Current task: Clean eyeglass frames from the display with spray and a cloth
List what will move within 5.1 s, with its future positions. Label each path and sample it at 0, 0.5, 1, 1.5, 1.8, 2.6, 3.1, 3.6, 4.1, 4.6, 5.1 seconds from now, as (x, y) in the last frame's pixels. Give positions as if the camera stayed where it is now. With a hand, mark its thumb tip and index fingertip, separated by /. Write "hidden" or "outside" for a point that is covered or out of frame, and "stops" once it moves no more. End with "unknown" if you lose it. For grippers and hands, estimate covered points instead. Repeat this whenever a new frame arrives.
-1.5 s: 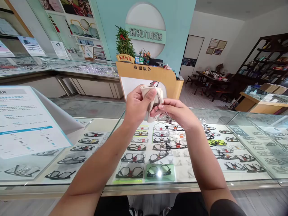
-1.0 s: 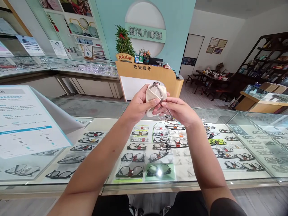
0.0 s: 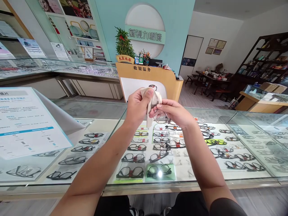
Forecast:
translucent gray eyeglasses: (158, 104) (158, 102) (158, 99) (167, 91) (164, 92) (166, 91) (162, 92) (166, 91) (166, 91) (162, 92) (175, 87)
beige cleaning cloth: (152, 102) (154, 96) (152, 98) (158, 108) (157, 109) (159, 107) (155, 103) (157, 106) (157, 108) (155, 104) (154, 106)
left hand: (154, 89)/(152, 98) (161, 98)/(156, 95) (146, 83)/(152, 91) (161, 93)/(165, 100) (163, 95)/(163, 105) (169, 107)/(168, 102) (161, 95)/(161, 97) (168, 104)/(167, 98) (161, 95)/(164, 101) (159, 93)/(161, 100) (151, 88)/(157, 92)
right hand: (155, 105)/(153, 109) (157, 103)/(155, 105) (159, 99)/(160, 103) (168, 91)/(168, 94) (165, 93)/(164, 97) (168, 90)/(166, 95) (164, 93)/(162, 97) (168, 90)/(164, 92) (167, 90)/(164, 94) (162, 93)/(160, 97) (178, 86)/(175, 91)

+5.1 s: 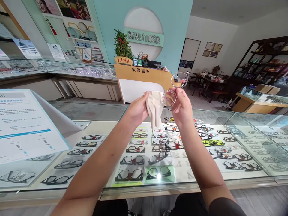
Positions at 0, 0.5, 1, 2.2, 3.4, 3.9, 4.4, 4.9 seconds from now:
translucent gray eyeglasses: (175, 89) (169, 93) (174, 91) (172, 95) (158, 86) (160, 84) stops
beige cleaning cloth: (155, 108) (153, 101) (164, 103) (141, 132) stops
left hand: (152, 90)/(157, 94) (148, 87)/(152, 90) (169, 103)/(175, 99) (151, 98)/(149, 88) (152, 93)/(138, 77) (152, 93)/(140, 78) (153, 93)/(143, 82) (151, 92)/(142, 81)
right hand: (177, 88)/(175, 93) (165, 94)/(164, 99) (169, 97)/(169, 99) (175, 92)/(174, 99) (169, 97)/(179, 85) (172, 94)/(180, 83) stops

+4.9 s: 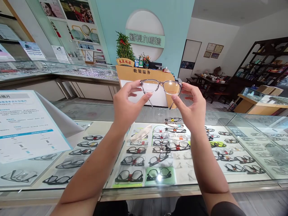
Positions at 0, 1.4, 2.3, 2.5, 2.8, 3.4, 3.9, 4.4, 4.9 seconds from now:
translucent gray eyeglasses: (161, 86) (160, 89) (160, 89) (160, 89) (159, 87) (158, 85) (158, 85) (151, 87) (157, 90)
left hand: (152, 94)/(143, 83) (154, 96)/(142, 83) (154, 96)/(143, 83) (154, 96)/(143, 82) (151, 95)/(140, 80) (151, 95)/(139, 77) (152, 96)/(138, 77) (149, 94)/(133, 80) (154, 98)/(136, 83)
right hand: (173, 96)/(179, 84) (169, 98)/(176, 90) (167, 99)/(174, 91) (167, 99)/(173, 91) (167, 98)/(175, 87) (171, 96)/(176, 83) (173, 94)/(177, 83) (167, 97)/(170, 84) (177, 91)/(177, 90)

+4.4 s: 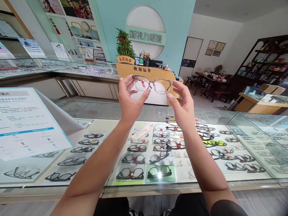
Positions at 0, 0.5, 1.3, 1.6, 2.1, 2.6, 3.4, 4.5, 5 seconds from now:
translucent gray eyeglasses: (153, 85) (158, 88) (159, 89) (163, 92) (162, 91) (162, 92) (163, 103) (167, 100) (183, 148)
left hand: (150, 92)/(134, 77) (156, 96)/(137, 81) (157, 97)/(139, 80) (160, 100)/(142, 85) (157, 98)/(143, 82) (158, 99)/(145, 81) (162, 107)/(155, 83) (166, 102)/(164, 104) (182, 150)/(179, 152)
right hand: (168, 95)/(172, 82) (179, 89)/(179, 89) (181, 90)/(183, 90) (181, 90)/(180, 93) (184, 91)/(182, 91) (181, 94)/(177, 90) (167, 101)/(164, 107) (174, 107)/(170, 110) (199, 111)/(199, 117)

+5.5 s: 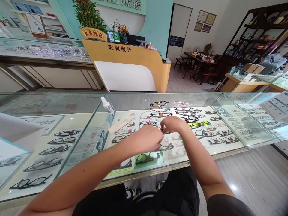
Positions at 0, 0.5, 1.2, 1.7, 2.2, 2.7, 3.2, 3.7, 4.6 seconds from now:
translucent gray eyeglasses: (166, 143) (170, 138) (165, 139) stops
black eyeglasses with red tag: (161, 114) (161, 114) (161, 114) (170, 121) (134, 106) (138, 108) (137, 106) (139, 105) (143, 108)
left hand: (157, 144)/(155, 148) (162, 138)/(159, 141) (165, 127)/(164, 127) (166, 120)/(164, 121) (129, 108)/(128, 109) (132, 110)/(134, 110) (131, 108)/(133, 108) (132, 109)/(133, 109) (135, 111)/(136, 110)
right hand: (165, 133)/(163, 131) (165, 130)/(163, 128) (166, 104)/(169, 109) (180, 93)/(180, 100) (153, 106)/(154, 110) (135, 116)/(137, 119) (145, 108)/(145, 111) (160, 98)/(161, 96) (150, 111)/(154, 98)

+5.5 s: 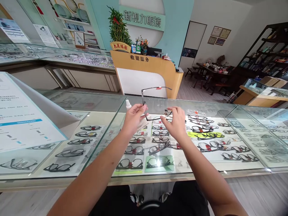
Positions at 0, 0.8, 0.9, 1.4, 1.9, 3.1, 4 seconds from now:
black eyeglasses with red tag: (151, 105) (168, 108) (167, 109) (166, 111) (166, 111) (159, 116) (165, 112)
small white spray bottle: (128, 106) (128, 106) (128, 106) (130, 106) (134, 111) (146, 116) hidden
left hand: (147, 106)/(145, 108) (142, 106)/(144, 107) (134, 102)/(136, 103) (136, 110)/(132, 105) (129, 97)/(138, 112) (147, 107)/(148, 122) unknown
right hand: (162, 116)/(166, 111) (157, 120)/(156, 113) (157, 119)/(156, 113) (164, 115)/(157, 112) (165, 114)/(157, 114) (160, 117)/(151, 122) (167, 112)/(158, 115)

